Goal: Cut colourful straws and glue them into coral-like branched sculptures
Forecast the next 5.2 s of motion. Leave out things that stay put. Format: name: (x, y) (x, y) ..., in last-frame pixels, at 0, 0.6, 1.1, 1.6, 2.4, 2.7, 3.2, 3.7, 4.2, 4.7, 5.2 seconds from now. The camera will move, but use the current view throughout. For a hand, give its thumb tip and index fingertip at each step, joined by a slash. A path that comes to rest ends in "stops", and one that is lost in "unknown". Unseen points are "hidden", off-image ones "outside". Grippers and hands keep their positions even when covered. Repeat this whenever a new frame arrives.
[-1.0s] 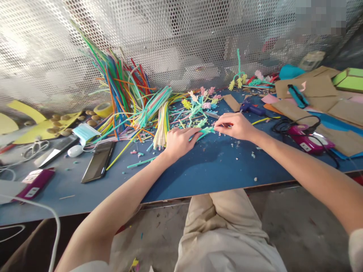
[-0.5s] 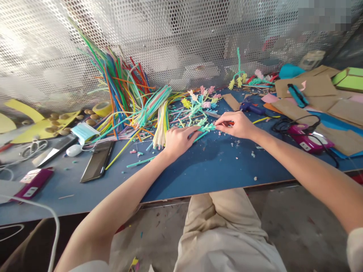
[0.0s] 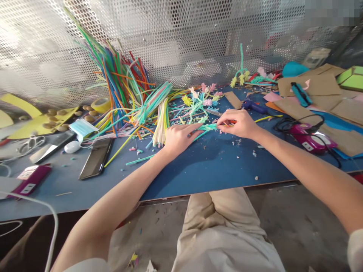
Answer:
red and yellow scissors: (226, 121) (226, 121) (226, 121) (226, 119) (225, 107) (218, 119) (215, 127) (214, 127) (216, 123) (214, 126) (215, 127)
teal leaf-shaped straw piece: (209, 127) (213, 139) stops
pale green notched straw piece: hidden hidden hidden hidden (195, 108) (191, 110) (189, 117) (190, 117) (189, 122) (187, 125) (187, 126)
left hand: (201, 132)/(201, 125) (206, 141)/(201, 140) (189, 137)/(187, 137) (195, 127)/(195, 124) (190, 118)/(191, 120) (187, 116)/(190, 121) (192, 121)/(189, 131) (194, 121)/(190, 131) (201, 127)/(191, 102) (193, 121)/(193, 121) (194, 123)/(194, 123)
right hand: (218, 127)/(218, 128) (232, 109)/(230, 112) (233, 111)/(231, 114) (230, 124)/(229, 117) (221, 117)/(231, 107) (212, 129)/(222, 118) (209, 138)/(223, 126) (208, 138)/(222, 127) (218, 128)/(220, 121) (217, 131)/(216, 122) (218, 132)/(216, 124)

